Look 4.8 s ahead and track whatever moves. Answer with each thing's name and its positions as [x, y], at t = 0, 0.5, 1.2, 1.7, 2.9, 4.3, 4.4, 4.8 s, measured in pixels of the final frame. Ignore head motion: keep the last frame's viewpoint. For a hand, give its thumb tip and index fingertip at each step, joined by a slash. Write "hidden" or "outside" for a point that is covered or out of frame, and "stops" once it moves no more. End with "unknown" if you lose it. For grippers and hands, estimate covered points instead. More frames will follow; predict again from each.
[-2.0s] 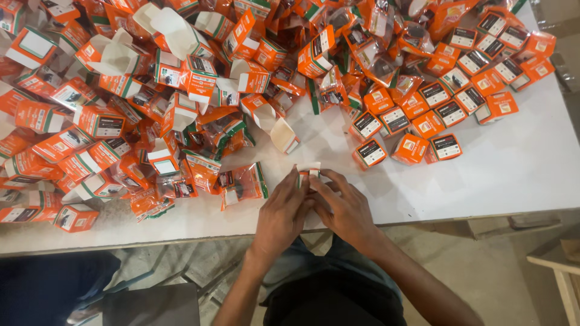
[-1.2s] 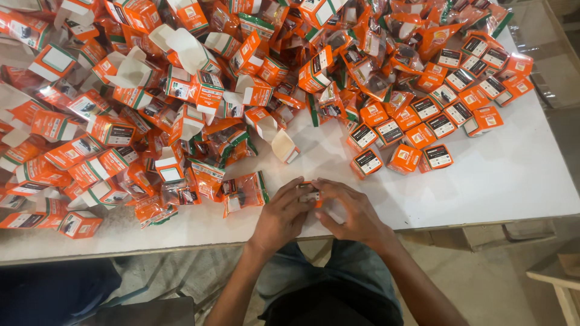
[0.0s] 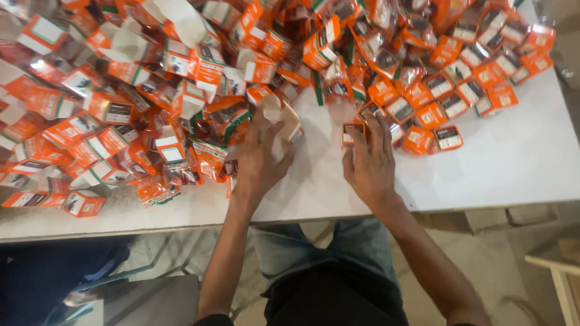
small orange carton: [288, 127] [290, 174] [304, 178] [304, 184] [301, 177] stops
orange and clear plastic packet: [335, 80] [325, 120] [311, 174] [308, 181] [300, 178] hidden hidden hidden
left hand: [298, 141]/[290, 113] [317, 181]/[301, 156] [323, 196]/[297, 138] [319, 197]/[295, 139] [307, 187]/[282, 163] [296, 198]/[295, 187] [296, 193]/[298, 184] [299, 189]/[298, 180]
right hand: [345, 140]/[345, 112] [312, 85]/[312, 67] [316, 188]/[319, 171] [304, 210]/[306, 169] [302, 203]/[311, 166] [305, 191]/[302, 180] [304, 190]/[301, 180] [308, 186]/[305, 177]

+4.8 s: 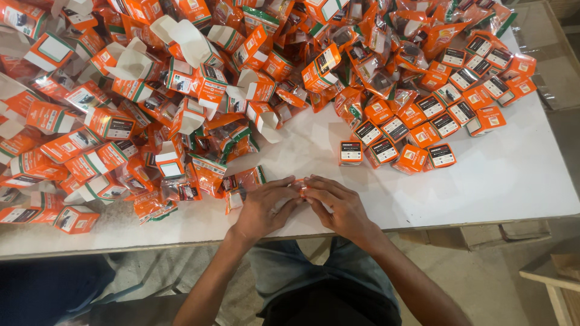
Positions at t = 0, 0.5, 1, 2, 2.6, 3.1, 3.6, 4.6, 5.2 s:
small orange carton: [300, 188] [302, 192] [386, 204] [459, 151] stops
small orange carton: [263, 118] [263, 118] [263, 118] [264, 154] [312, 187] [308, 198] [312, 198] [311, 192] [317, 190]
orange and clear plastic packet: hidden hidden hidden [292, 121] [354, 197] [371, 178] [320, 194] [305, 202] [311, 193]
left hand: [299, 202]/[298, 193] [301, 207]/[299, 204] [369, 216]/[360, 140] [284, 168]/[285, 120] [319, 197]/[314, 168] [318, 220]/[303, 184] [320, 215]/[312, 183] [318, 213]/[301, 186] [318, 208]/[308, 178]
right hand: [308, 199]/[305, 190] [314, 209]/[313, 202] [398, 220]/[404, 205] [277, 118]/[279, 83] [365, 187]/[357, 171] [368, 183]/[369, 162] [328, 211]/[328, 191] [306, 207]/[307, 201] [315, 207]/[313, 197]

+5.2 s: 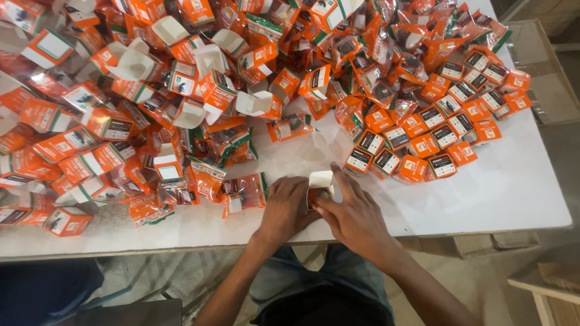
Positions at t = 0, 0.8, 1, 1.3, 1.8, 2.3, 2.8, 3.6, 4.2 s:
small orange carton: [318, 193] [320, 197] [323, 196] [330, 192] [329, 204] [325, 198] [326, 200] [330, 199] [477, 179]
orange and clear plastic packet: [290, 128] [290, 128] [290, 128] [290, 128] [290, 128] [290, 128] [290, 128] [290, 128] [294, 147]
left hand: [323, 213]/[314, 181] [323, 205]/[317, 181] [324, 196]/[316, 181] [330, 209]/[329, 189] [335, 217]/[338, 206] [325, 219]/[333, 205] [331, 218]/[326, 209] [330, 225]/[332, 215] [315, 152]/[310, 139]
right hand: [321, 212]/[318, 201] [321, 215]/[337, 189] [323, 212]/[343, 188] [333, 208]/[340, 186] [338, 214]/[339, 211] [332, 210]/[331, 195] [334, 213]/[332, 204] [335, 218]/[337, 210] [460, 182]/[491, 161]

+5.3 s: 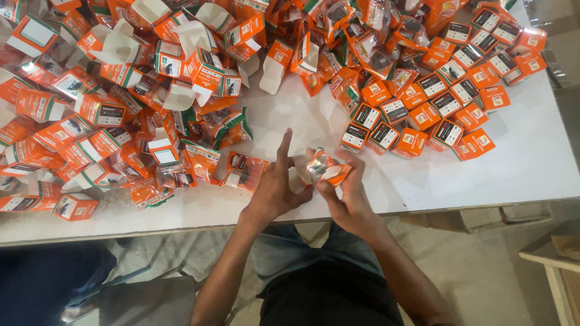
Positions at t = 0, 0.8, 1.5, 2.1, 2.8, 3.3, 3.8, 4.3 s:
small orange carton: [300, 177] [312, 174] [313, 174] [312, 170] [316, 169] [321, 183] stops
left hand: [313, 192]/[285, 128] [316, 196]/[307, 143] [319, 195]/[308, 149] [309, 185]/[306, 160] [318, 186]/[318, 171] [320, 198]/[318, 190] [316, 195]/[318, 188] [314, 198]/[314, 188]
right hand: [317, 178]/[331, 147] [332, 189]/[319, 173] [315, 175]/[317, 175] [301, 195]/[317, 165] [321, 190]/[320, 170] [328, 200]/[325, 190] [329, 206]/[328, 184] [324, 193]/[322, 184]

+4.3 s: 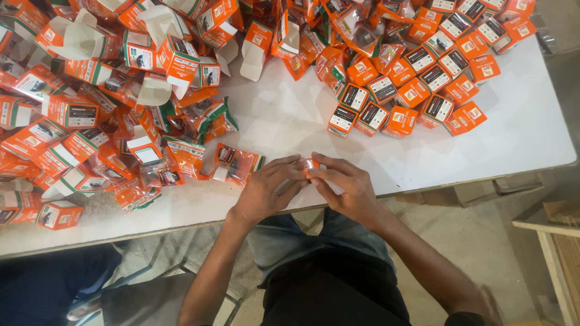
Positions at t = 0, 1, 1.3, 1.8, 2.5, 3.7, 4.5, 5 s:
small orange carton with black label: [342, 120] [365, 113] [377, 115] [385, 111] stops
small orange carton: [464, 119] [485, 96] [496, 87] [494, 91] [494, 91] hidden hidden hidden
small orange carton: [310, 168] [461, 118] [469, 112] [472, 112] [472, 112] hidden hidden hidden
small orange carton: hidden hidden hidden hidden hidden hidden [192, 80] [211, 110]
orange and clear plastic packet: hidden hidden hidden hidden hidden hidden [332, 146] [350, 147]
small orange carton with black label: [372, 118] [391, 112] [400, 107] [400, 107] [400, 107] [407, 112] [415, 113] [415, 113]
small orange carton: [401, 121] [417, 118] [428, 110] [428, 110] [428, 110] [430, 91] [437, 91] [437, 91]
small orange carton with black label: [436, 110] [442, 102] [450, 93] [450, 93] [450, 93] hidden hidden hidden
left hand: [304, 186]/[304, 175] [403, 131]/[398, 75] [392, 140]/[382, 84] [327, 169]/[311, 134] [326, 161]/[271, 111] [397, 65]/[383, 7] [254, 105]/[228, 67] [243, 112]/[223, 108]
right hand: [315, 180]/[311, 170] [421, 125]/[478, 82] [441, 129]/[476, 75] outside [240, 81]/[268, 25] [417, 85]/[473, 47] [329, 162]/[321, 135] [349, 148]/[345, 141]

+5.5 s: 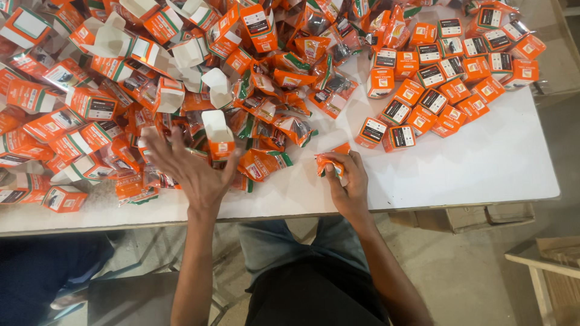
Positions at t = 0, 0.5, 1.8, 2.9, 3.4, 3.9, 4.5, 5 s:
small orange carton: [218, 138] [223, 137] [316, 162] [321, 154] [316, 161] [315, 158] [358, 135] [358, 135]
orange and clear plastic packet: [333, 162] [333, 158] [314, 167] hidden hidden hidden hidden hidden
orange and clear plastic packet: [265, 164] [265, 164] [265, 164] [265, 164] [265, 164] [265, 164] [266, 151] [311, 160]
left hand: [240, 147]/[182, 125] [242, 152]/[216, 132] [311, 182]/[304, 147] [316, 177]/[318, 160] [310, 178]/[313, 167] [307, 177]/[308, 167] [275, 161]/[269, 142] [227, 108]/[220, 94]
right hand: [327, 165]/[326, 155] [331, 166]/[352, 140] [302, 192]/[316, 161] [320, 179]/[323, 159] [326, 180]/[330, 166] [321, 173]/[320, 166] [294, 185]/[304, 153] [314, 161]/[310, 159]

